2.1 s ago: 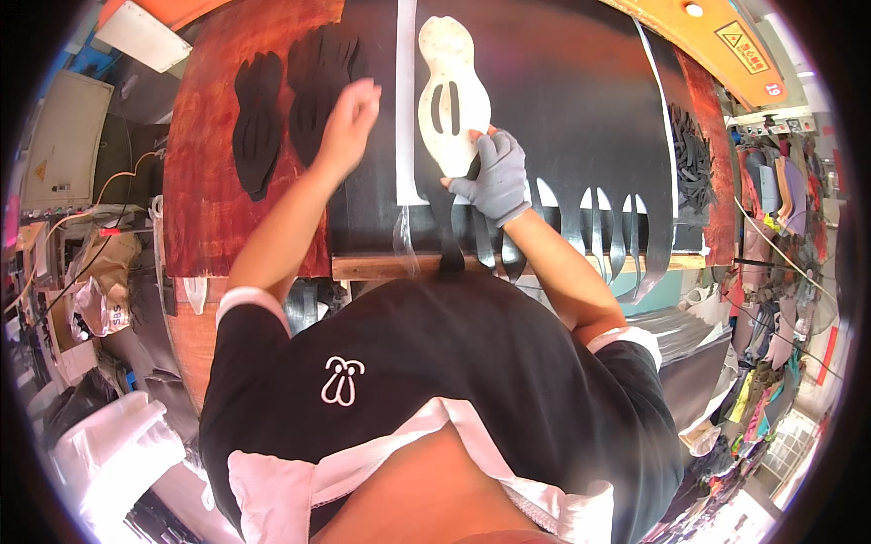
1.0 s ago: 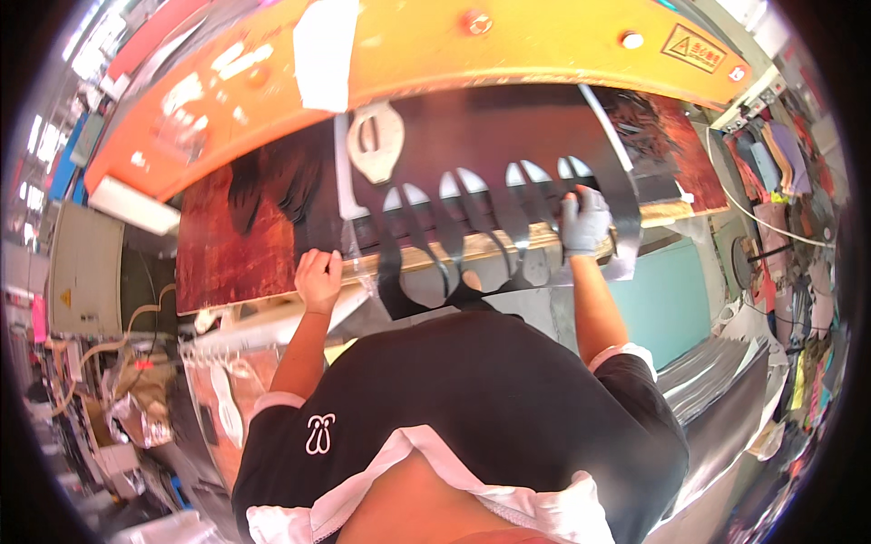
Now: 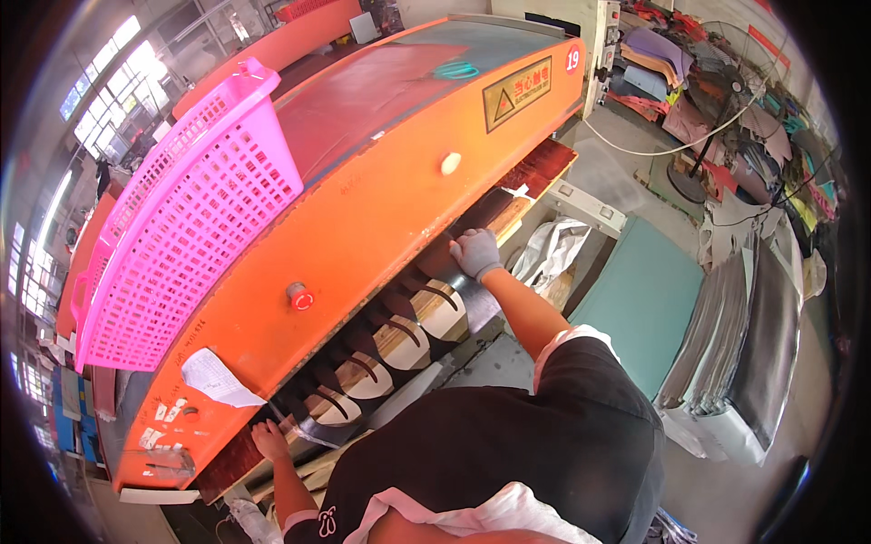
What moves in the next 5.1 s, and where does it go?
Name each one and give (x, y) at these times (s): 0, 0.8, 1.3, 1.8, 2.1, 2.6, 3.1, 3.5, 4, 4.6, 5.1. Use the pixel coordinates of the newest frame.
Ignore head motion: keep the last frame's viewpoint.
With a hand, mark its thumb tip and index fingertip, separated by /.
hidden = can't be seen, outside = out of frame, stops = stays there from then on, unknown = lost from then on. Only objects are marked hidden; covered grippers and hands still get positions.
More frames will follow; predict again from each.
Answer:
cream sole-shaped cutting die: (258, 333) (258, 333) (258, 333) (275, 341) (278, 337) (295, 320) (300, 304) (321, 307) (323, 311) (345, 312) (344, 311)
red-brown wooden sliding cutting board: (381, 313) (338, 336) (324, 344) stops
large black sheet with cutouts: (384, 316) (355, 314) (349, 309) (334, 301) stops
left hand: (268, 420)/(268, 430) (296, 445)/(295, 455) (304, 458)/(302, 469) (298, 398)/(280, 383) (300, 399)/(286, 382) (278, 353)/(281, 351) (278, 371)/(287, 380) (276, 369)/(286, 378) (269, 327)/(258, 320) (284, 271)/(285, 269) (281, 269)/(286, 267)
right hand: (451, 244)/(462, 248) (516, 248)/(523, 248) (526, 253)/(539, 248) (273, 366)/(285, 324) (272, 361)/(286, 323) (276, 323)/(286, 311) (280, 296)/(280, 298) (296, 330)/(305, 297) (332, 361)/(323, 308) (341, 364)/(324, 309) (331, 367)/(324, 311)

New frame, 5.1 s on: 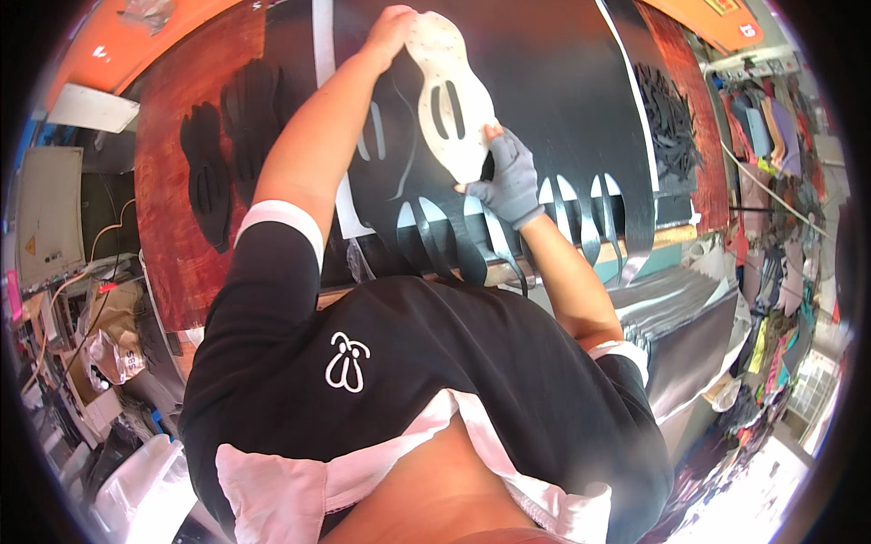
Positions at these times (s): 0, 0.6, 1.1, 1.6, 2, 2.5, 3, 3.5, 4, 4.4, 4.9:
cream sole-shaped cutting die: (449, 95) (436, 86) (436, 86) (436, 86) (436, 86) (436, 86) (436, 86) (436, 86) (436, 86) (471, 199) (496, 204)
red-brown wooden sliding cutting board: (435, 129) (435, 129) (436, 120) (466, 133) (497, 157) (499, 179) (493, 183) (495, 275) (497, 360) (495, 376) (495, 376)
large black sheet with cutouts: (510, 116) (510, 116) (502, 118) (519, 165) (528, 196) (529, 203) (530, 206) (535, 296) (542, 412) (544, 435) (544, 435)
left hand: (412, 15)/(413, 13) (381, 105)/(370, 76) (357, 266)/(355, 263) (357, 260)/(350, 266) (350, 245)/(343, 256) (334, 228)/(332, 241) (337, 228)/(329, 240) (399, 351)/(394, 359) (436, 414)/(433, 416) (471, 363)/(461, 361) (475, 361)/(473, 354)
right hand: (457, 190)/(490, 125) (515, 137)/(522, 110) (584, 222)/(593, 212) (574, 209)/(587, 199) (708, 156)/(699, 148) (639, 162)/(638, 163) (639, 166)/(636, 169) (648, 267)/(646, 263) (634, 331)/(647, 324) (472, 349)/(502, 313) (503, 350)/(516, 300)

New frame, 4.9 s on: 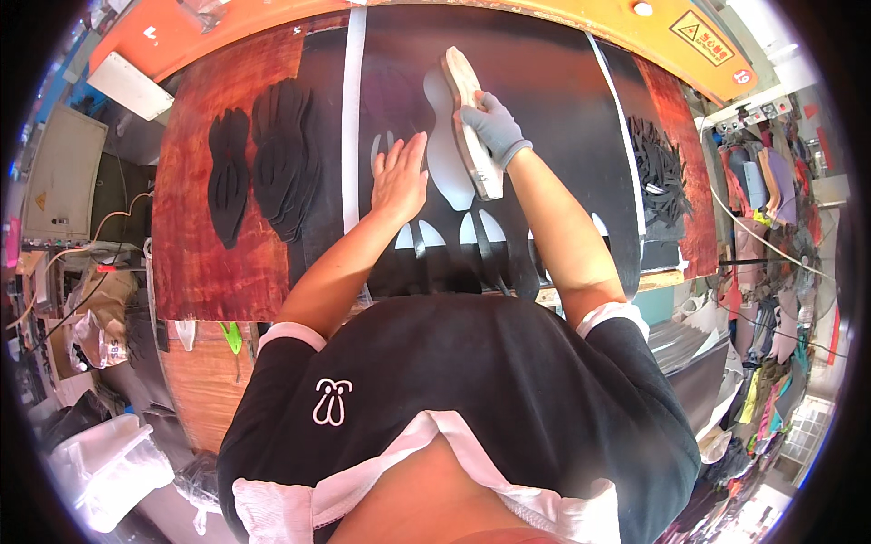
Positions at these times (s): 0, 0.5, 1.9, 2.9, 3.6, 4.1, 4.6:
cream sole-shaped cutting die: (472, 122) (476, 122) (507, 138) (513, 149) (511, 140) (511, 140) hidden
red-brown wooden sliding cutting board: (438, 156) (438, 156) (438, 156) (438, 156) (473, 174) (503, 198) (490, 213)
large black sheet with cutouts: (506, 166) (506, 166) (506, 166) (506, 166) (520, 197) (545, 246) (515, 237)
left hand: (422, 176)/(419, 133) (444, 165)/(452, 145) (432, 163)/(433, 153) (491, 75)/(487, 62) (355, 284)/(350, 273) (360, 274)/(355, 280) (349, 261)/(343, 268)
right hand: (454, 115)/(474, 98) (471, 107)/(472, 96) (529, 153)/(554, 129) (514, 222)/(540, 198) (592, 263)/(601, 258) (582, 245)/(599, 238) (706, 197)/(697, 187)

